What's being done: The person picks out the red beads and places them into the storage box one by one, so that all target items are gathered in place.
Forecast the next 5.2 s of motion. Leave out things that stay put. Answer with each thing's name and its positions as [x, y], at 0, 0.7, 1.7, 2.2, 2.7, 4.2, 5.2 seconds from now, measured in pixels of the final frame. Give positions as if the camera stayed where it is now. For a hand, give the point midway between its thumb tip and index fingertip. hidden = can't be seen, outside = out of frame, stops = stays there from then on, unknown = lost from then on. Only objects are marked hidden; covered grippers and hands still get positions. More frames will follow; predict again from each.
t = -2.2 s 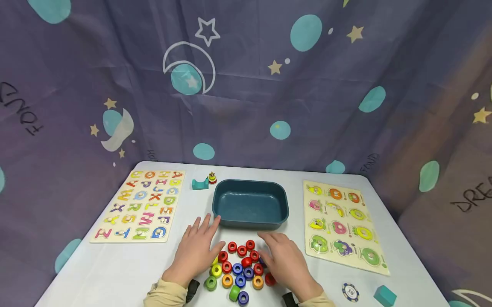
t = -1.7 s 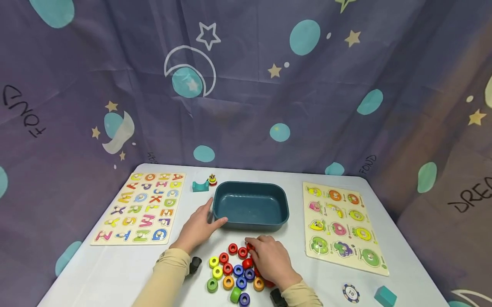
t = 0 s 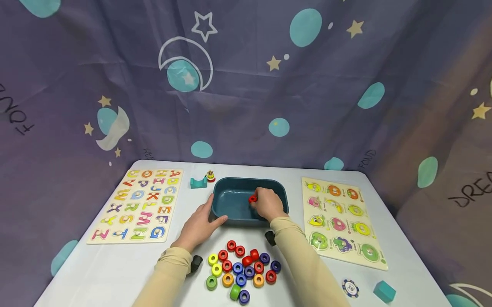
red bead: [240, 251] [240, 251] [240, 251] [251, 221] [264, 196] [263, 200] [263, 200]
red bead: [231, 246] [231, 246] [231, 246] [231, 246] [231, 246] [230, 246] [242, 209]
right hand: [259, 203] [258, 194] [244, 253] [257, 223] [269, 198] [236, 249] [249, 205]

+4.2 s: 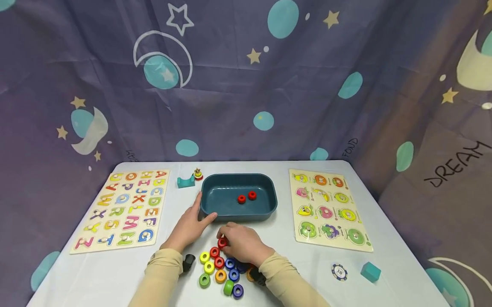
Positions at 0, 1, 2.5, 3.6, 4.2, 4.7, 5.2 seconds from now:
red bead: [222, 242] [232, 205] stops
red bead: [214, 252] [214, 252] [234, 221] [242, 210] stops
red bead: [247, 249] [247, 249] [247, 249] [247, 249] [247, 249] [247, 238] [252, 202]
right hand: [227, 246] [239, 200] [239, 224] [250, 199] [251, 249] [252, 240] [258, 204]

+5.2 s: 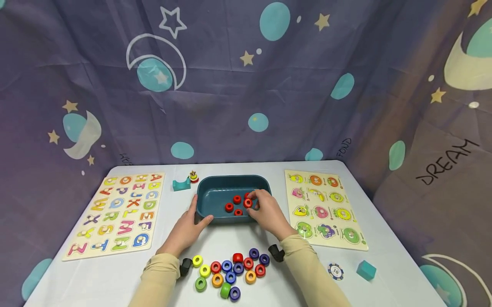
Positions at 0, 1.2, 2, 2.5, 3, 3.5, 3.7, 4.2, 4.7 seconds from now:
red bead: [238, 258] [238, 258] [235, 245] [246, 200] [253, 203] [262, 207] stops
red bead: [261, 270] [261, 270] [261, 270] [261, 270] [261, 270] [261, 270] [261, 270] [260, 269] [261, 225]
right hand: [254, 206] [254, 246] [241, 246] [254, 201] [263, 200] [272, 217] [267, 245] [264, 273] [266, 228]

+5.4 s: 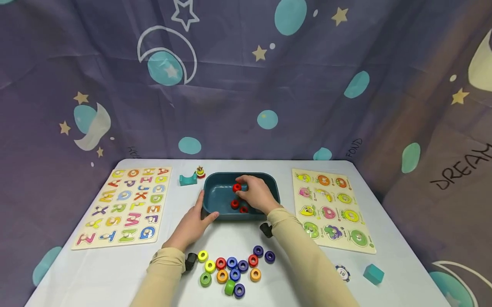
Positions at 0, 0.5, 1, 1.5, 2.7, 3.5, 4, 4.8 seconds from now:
red bead: [237, 188] [218, 189] stops
red bead: [253, 260] [253, 260] [253, 260] [252, 262] [244, 197] [243, 205] stops
red bead: [221, 263] [221, 263] [221, 263] [221, 263] [221, 263] [221, 263] [221, 263] [232, 220]
right hand: [243, 187] [250, 195] [254, 253] [258, 263] [253, 193] [236, 237] [225, 265] [238, 223]

